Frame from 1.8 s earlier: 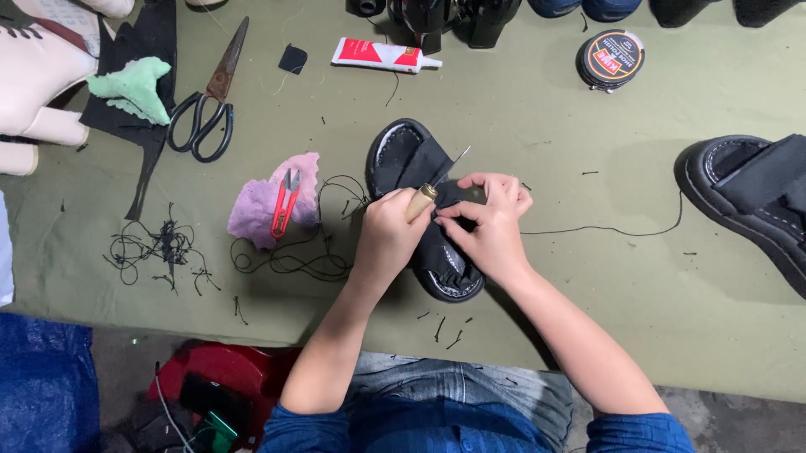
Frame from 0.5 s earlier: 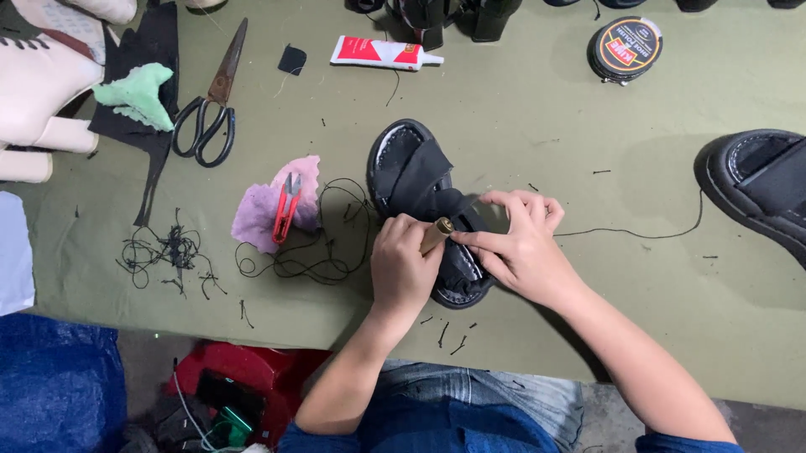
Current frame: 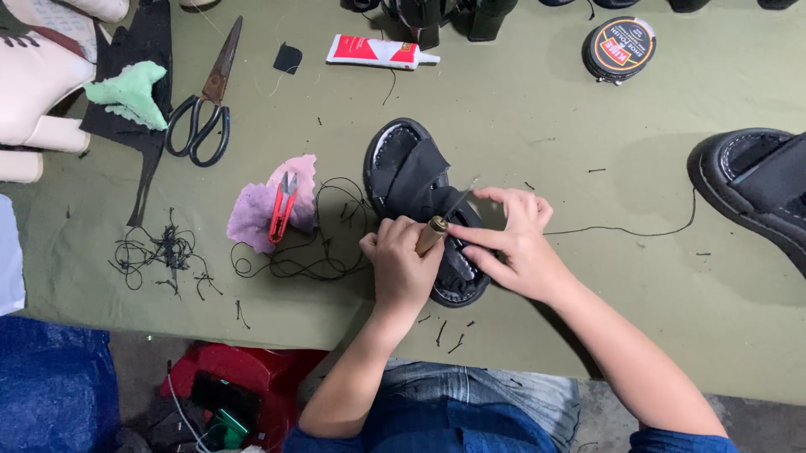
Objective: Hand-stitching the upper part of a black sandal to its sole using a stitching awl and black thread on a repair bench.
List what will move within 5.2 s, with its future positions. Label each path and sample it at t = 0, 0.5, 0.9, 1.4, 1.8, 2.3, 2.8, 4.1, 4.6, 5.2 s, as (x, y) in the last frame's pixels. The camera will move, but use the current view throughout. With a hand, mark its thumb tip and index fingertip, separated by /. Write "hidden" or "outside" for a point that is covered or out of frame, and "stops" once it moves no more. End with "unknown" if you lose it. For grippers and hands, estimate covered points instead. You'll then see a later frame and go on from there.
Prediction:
wooden-handled stitching awl: (437, 226) (391, 241) (411, 299) (422, 283) (428, 282) (408, 256) (420, 227) (433, 268) (434, 259) (445, 262)
left hand: (442, 236)/(434, 235) (399, 256)/(402, 234) (410, 305)/(420, 285) (432, 283)/(431, 260) (430, 276)/(426, 275) (424, 262)/(411, 266) (421, 241)/(413, 245) (420, 266)/(440, 237) (423, 258)/(440, 225) (430, 261)/(440, 224)
right hand: (463, 248)/(451, 230) (460, 249)/(447, 235) (461, 251)/(447, 234) (463, 247)/(447, 231) (463, 247)/(446, 232) (465, 251)/(451, 237) (461, 252)/(448, 239) (463, 244)/(463, 226) (470, 228)/(467, 206) (486, 214)/(471, 216)

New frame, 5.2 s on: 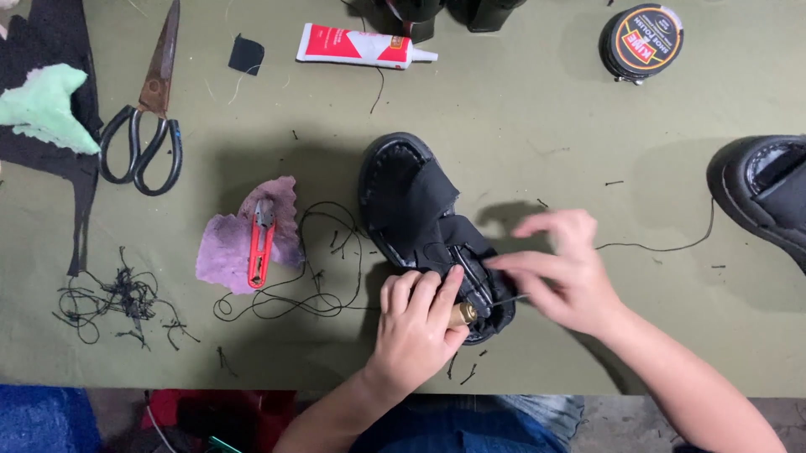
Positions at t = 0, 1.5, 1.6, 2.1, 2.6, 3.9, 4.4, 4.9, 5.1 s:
wooden-handled stitching awl: (465, 313) (461, 318) (461, 317) (463, 315) (464, 315) (449, 321) (443, 324) stops
long black stitching thread: (607, 245) (607, 245) (607, 245) (555, 245) (533, 243) (509, 250) (510, 243) (514, 243) (538, 245)
left hand: (446, 311)/(457, 271) (444, 319)/(454, 280) (446, 319)/(455, 279) (447, 315)/(459, 278) (446, 315)/(457, 274) (445, 310)/(445, 271) (447, 314)/(436, 273) stops
right hand: (511, 260)/(493, 262) (498, 265)/(496, 267) (520, 253)/(514, 242) (564, 246)/(561, 253) (551, 245)/(550, 235) (504, 249)/(520, 255) (512, 246)/(531, 259) (517, 245)/(535, 259) (544, 243)/(560, 259)

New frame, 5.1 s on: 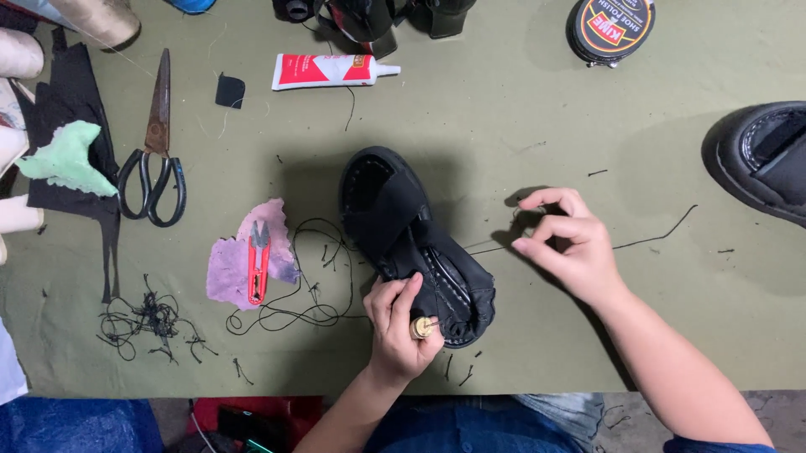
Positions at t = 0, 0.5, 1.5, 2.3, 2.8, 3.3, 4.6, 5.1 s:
wooden-handled stitching awl: (422, 328) (421, 328) (377, 337) (356, 336) (389, 371) (47, 387) (424, 414) (416, 377)
long black stitching thread: (514, 243) (516, 245) (509, 233) (556, 258) (559, 265) (516, 269) (570, 247) (570, 247)
left hand: (422, 319)/(414, 280) (422, 319)/(416, 280) (396, 326)/(391, 297) (364, 343)/(364, 330) (400, 385)/(408, 341) (97, 366)/outside (411, 398)/(447, 370) (421, 354)/(435, 322)
right hand: (517, 241)/(534, 256) (541, 224)/(552, 243) (517, 233)/(516, 234) (515, 346)/(512, 336) (514, 343)/(507, 338) (500, 276)/(499, 272) outside (454, 317)/(452, 280)

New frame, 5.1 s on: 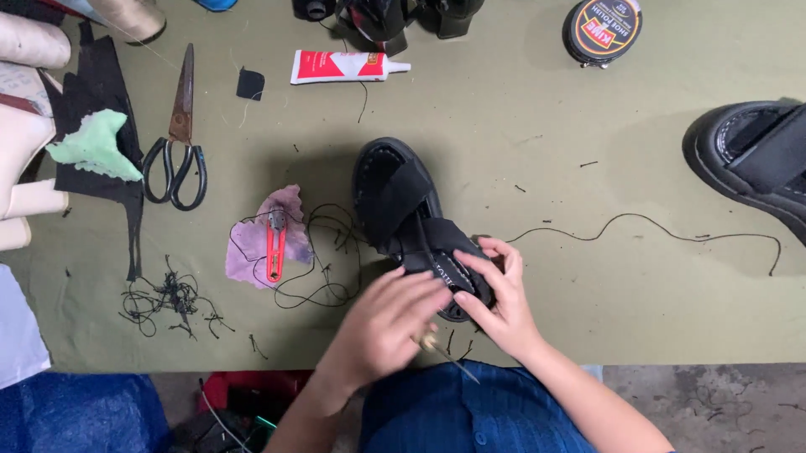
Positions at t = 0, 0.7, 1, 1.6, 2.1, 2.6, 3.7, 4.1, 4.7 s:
black sandal: (418, 229) (420, 231) (419, 230) (420, 230) (418, 228) (411, 227) (402, 228) stops
wooden-handled stitching awl: (428, 341) (400, 285) (401, 280) (402, 272) (408, 269) (414, 269) (405, 270) stops
left hand: (432, 322)/(445, 293) (401, 299)/(373, 306) (400, 289)/(385, 296) (396, 273)/(383, 291) (405, 268)/(391, 292) (412, 269)/(406, 282) (407, 270)/(404, 276) stops
right hand: (460, 292)/(459, 259) (479, 256)/(483, 235) (487, 251)/(480, 235) (461, 297)/(486, 241) (461, 290)/(475, 245) (460, 304)/(463, 271) (459, 296)/(449, 279) stops

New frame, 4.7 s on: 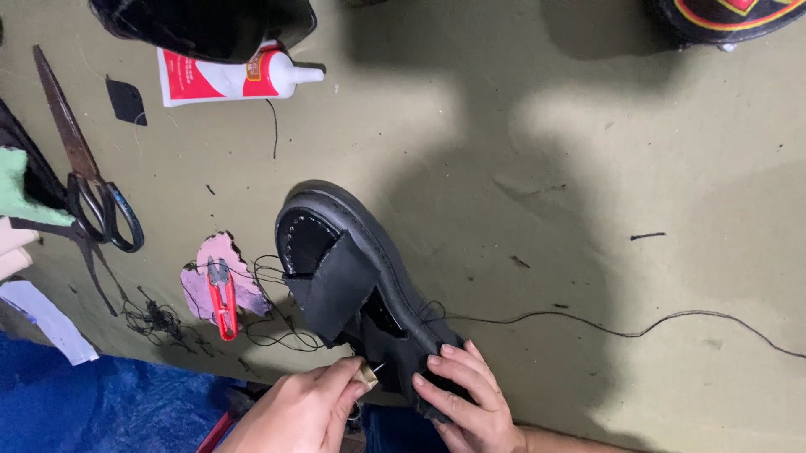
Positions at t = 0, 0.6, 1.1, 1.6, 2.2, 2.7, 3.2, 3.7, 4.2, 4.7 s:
black sandal: (365, 298) (363, 297) (366, 301) (362, 341) (348, 360) (330, 370) (330, 363) (354, 347) (361, 351) (343, 360)
wooden-handled stitching awl: (365, 376) (370, 371) (381, 365) (369, 392) (354, 420) (353, 418) (359, 410) stops
long black stitching thread: (573, 317) (573, 317) (573, 317) (573, 317) (507, 339) (534, 348) (558, 359) (579, 359) (511, 346) (559, 353)
left hand: (363, 391)/(364, 367) (371, 385)/(366, 378) (382, 377)/(370, 383) (371, 408)/(368, 412) (347, 424)/(346, 427) (346, 423)/(351, 418) (352, 420)/(356, 414) (352, 418)/(360, 415) (354, 420)/(355, 423) (356, 419)/(362, 415)
right hand: (431, 402)/(419, 382) (431, 406)/(417, 383) (434, 407)/(418, 383) outside (410, 444)/(424, 441) outside outside outside (435, 447)/(448, 441) (397, 428)/outside

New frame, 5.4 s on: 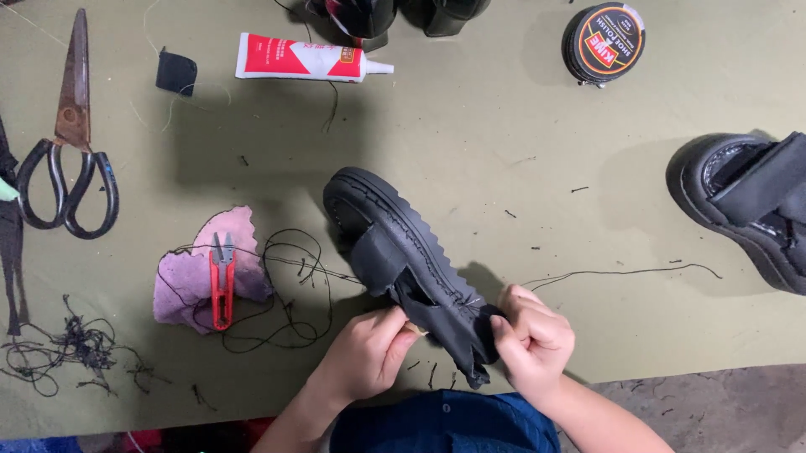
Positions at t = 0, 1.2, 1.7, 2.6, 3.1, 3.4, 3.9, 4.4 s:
black sandal: (409, 271) (417, 271) (424, 268) (420, 266) (421, 265) (422, 266) (422, 270) (428, 258)
wooden-handled stitching awl: (414, 328) (413, 328) (421, 324) (422, 324) (422, 323) (423, 322) (421, 324) (430, 316)
long black stitching thread: (535, 284) (541, 271) (549, 223) (505, 218) (491, 212) (493, 210) (495, 214) (512, 214)
left hand: (409, 331)/(410, 337) (405, 330)/(405, 340) (411, 329)/(407, 340) (415, 330)/(410, 337) (416, 328)/(415, 333) (419, 328)/(418, 331) (415, 324)/(408, 347) (422, 299)/(449, 320)
right hand: (494, 315)/(526, 352) (575, 257)/(580, 284) (617, 213)/(605, 211) (518, 250)/(508, 243) (499, 286)/(509, 280) (497, 292)/(501, 286) (498, 291)/(496, 301) (516, 276)/(503, 271)

